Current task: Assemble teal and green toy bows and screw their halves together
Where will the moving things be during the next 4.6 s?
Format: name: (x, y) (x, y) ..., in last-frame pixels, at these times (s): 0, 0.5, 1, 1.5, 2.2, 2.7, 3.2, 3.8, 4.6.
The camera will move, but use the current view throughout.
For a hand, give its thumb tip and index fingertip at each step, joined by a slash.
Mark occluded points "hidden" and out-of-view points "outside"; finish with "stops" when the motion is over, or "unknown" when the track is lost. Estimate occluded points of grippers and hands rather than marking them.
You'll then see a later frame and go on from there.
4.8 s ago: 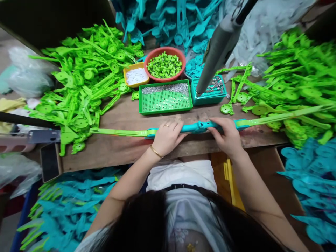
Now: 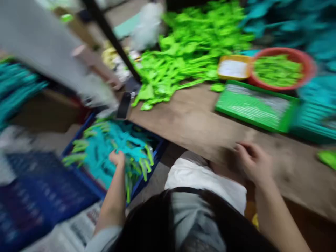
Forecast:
teal bow body half: hidden hidden outside hidden outside outside (255, 163) (278, 117) (263, 113)
left hand: (135, 150)/(132, 144) (197, 159)/(203, 159) (210, 168)/(216, 168) outside outside outside (252, 200)/(245, 189) (276, 157)/(261, 148) (269, 151)/(251, 143)
right hand: (234, 145)/(233, 144) outside outside unknown

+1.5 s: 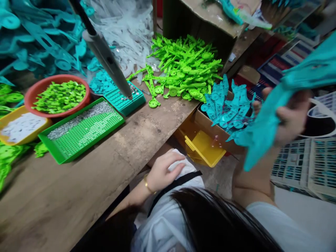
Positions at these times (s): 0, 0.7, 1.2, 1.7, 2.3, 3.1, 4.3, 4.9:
teal bow body half: (278, 102) (195, 105) (179, 105) (126, 166) (91, 133) (79, 142) (87, 139) (83, 140)
left hand: (183, 166)/(187, 157) (190, 148)/(190, 132) (178, 137)/(178, 135) (147, 191)/(146, 182) (125, 150)/(123, 149) (117, 154)/(117, 154) (122, 151)/(119, 149) (119, 151)/(119, 152)
right hand: (256, 114)/(278, 89) (203, 140)/(200, 133) (247, 116)/(251, 105) (141, 95)/(141, 96) (128, 122)/(130, 121) (122, 122)/(117, 118) (117, 152)/(113, 152) (120, 100)/(123, 102)

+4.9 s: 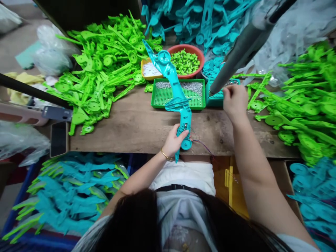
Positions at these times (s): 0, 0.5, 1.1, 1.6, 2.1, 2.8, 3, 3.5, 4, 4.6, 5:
teal bow body half: (178, 103) (177, 105) (156, 107) (144, 124) (164, 129) (177, 127) (177, 128) (179, 129) (178, 131) (180, 131) (177, 130)
thin wire harness with LEDs: (202, 144) (193, 142) (182, 140) (175, 148) (179, 156) (180, 137) (181, 142) (186, 148) (187, 153) (192, 154) (195, 149)
left hand: (191, 131)/(186, 129) (187, 131)/(186, 125) (170, 134)/(167, 130) (158, 145)/(156, 144) (175, 151)/(174, 149) (190, 137)/(194, 131) (189, 137)/(193, 130) (195, 145)/(198, 140) (197, 150)/(201, 147) (200, 151)/(205, 149) (201, 148)/(202, 143)
right hand: (222, 92)/(220, 95) (187, 128)/(184, 127) (183, 139)/(189, 138) (172, 152)/(173, 148) (186, 153)/(180, 150) (260, 195)/(254, 192) (257, 196)/(257, 206) (267, 194)/(264, 200) (263, 197)/(261, 202) (283, 200)/(278, 202) (326, 191)/outside

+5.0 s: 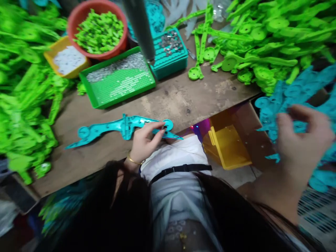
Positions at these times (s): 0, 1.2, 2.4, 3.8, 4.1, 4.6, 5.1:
teal bow body half: (127, 126) (118, 134) (132, 135) (129, 136) (129, 136) (133, 135) (137, 133)
thin wire harness with LEDs: (167, 131) (161, 124) (169, 133) (157, 115) (169, 120) (168, 120) (172, 118)
left hand: (164, 131)/(165, 125) (130, 137)/(131, 131) (123, 136)/(126, 133) (118, 122)/(119, 121) (120, 124)/(121, 122) (131, 138)/(132, 129) (130, 137)/(132, 136)
right hand: (280, 116)/(289, 103) (191, 128)/(194, 131) (156, 91)/(146, 85) (195, 72)/(197, 56) (130, 124)/(135, 125) (142, 131)/(145, 132) (147, 126)/(151, 126)

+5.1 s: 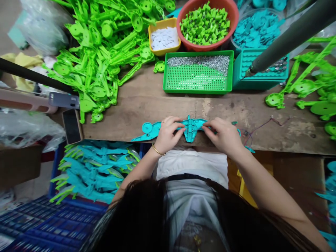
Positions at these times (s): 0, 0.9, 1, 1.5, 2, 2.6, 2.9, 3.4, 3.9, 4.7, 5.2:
thin wire harness with LEDs: (243, 134) (243, 135) (244, 135) (244, 134) (244, 134) (242, 133) (242, 133) (241, 133) (238, 128) stops
left hand: (185, 129)/(185, 129) (185, 132)/(185, 130) (186, 133)/(185, 130) (185, 134)/(185, 132) (186, 131)/(185, 133) (184, 135)/(183, 136) (182, 129)/(182, 130) (176, 129)/(178, 128) (172, 123)/(173, 125) (169, 119)/(170, 121) (169, 119)/(170, 122)
right hand: (204, 127)/(204, 128) (199, 127)/(201, 128) (200, 126)/(201, 128) (195, 129)/(196, 132) (195, 130)/(196, 132) (192, 131)/(194, 135) (191, 138)/(192, 133) (194, 133)/(193, 133) (193, 127)/(194, 128) (197, 132)/(191, 130) (195, 131)/(194, 133)

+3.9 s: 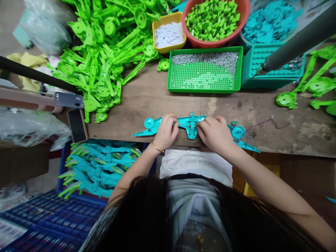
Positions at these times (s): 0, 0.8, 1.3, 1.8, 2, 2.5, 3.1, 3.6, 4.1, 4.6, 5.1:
teal bow body half: (191, 125) (191, 125) (190, 125) (191, 125) (191, 125) (191, 127) (207, 131) (206, 127) stops
thin wire harness with LEDs: (247, 130) (245, 129) (246, 131) (238, 127) (234, 126) (230, 139) (221, 127) (216, 121) (201, 127) (218, 121) (220, 120)
left hand: (176, 123)/(178, 125) (174, 119)/(175, 121) (173, 119)/(174, 122) (166, 114)/(168, 117) (158, 110)/(161, 113) (159, 109)/(161, 113) (119, 110)/(122, 113) (112, 128)/(115, 126) (137, 116)/(143, 114) (112, 101)/(114, 94) (99, 99)/(98, 93)
right hand: (198, 127)/(198, 128) (202, 133)/(195, 130) (200, 132)/(198, 133) (219, 128)/(214, 120) (212, 143)/(225, 120) (225, 140)/(226, 137) (232, 123)/(230, 113) (167, 136)/(158, 118) (143, 128)/(145, 125) (174, 123)/(172, 120) (174, 124)/(172, 120)

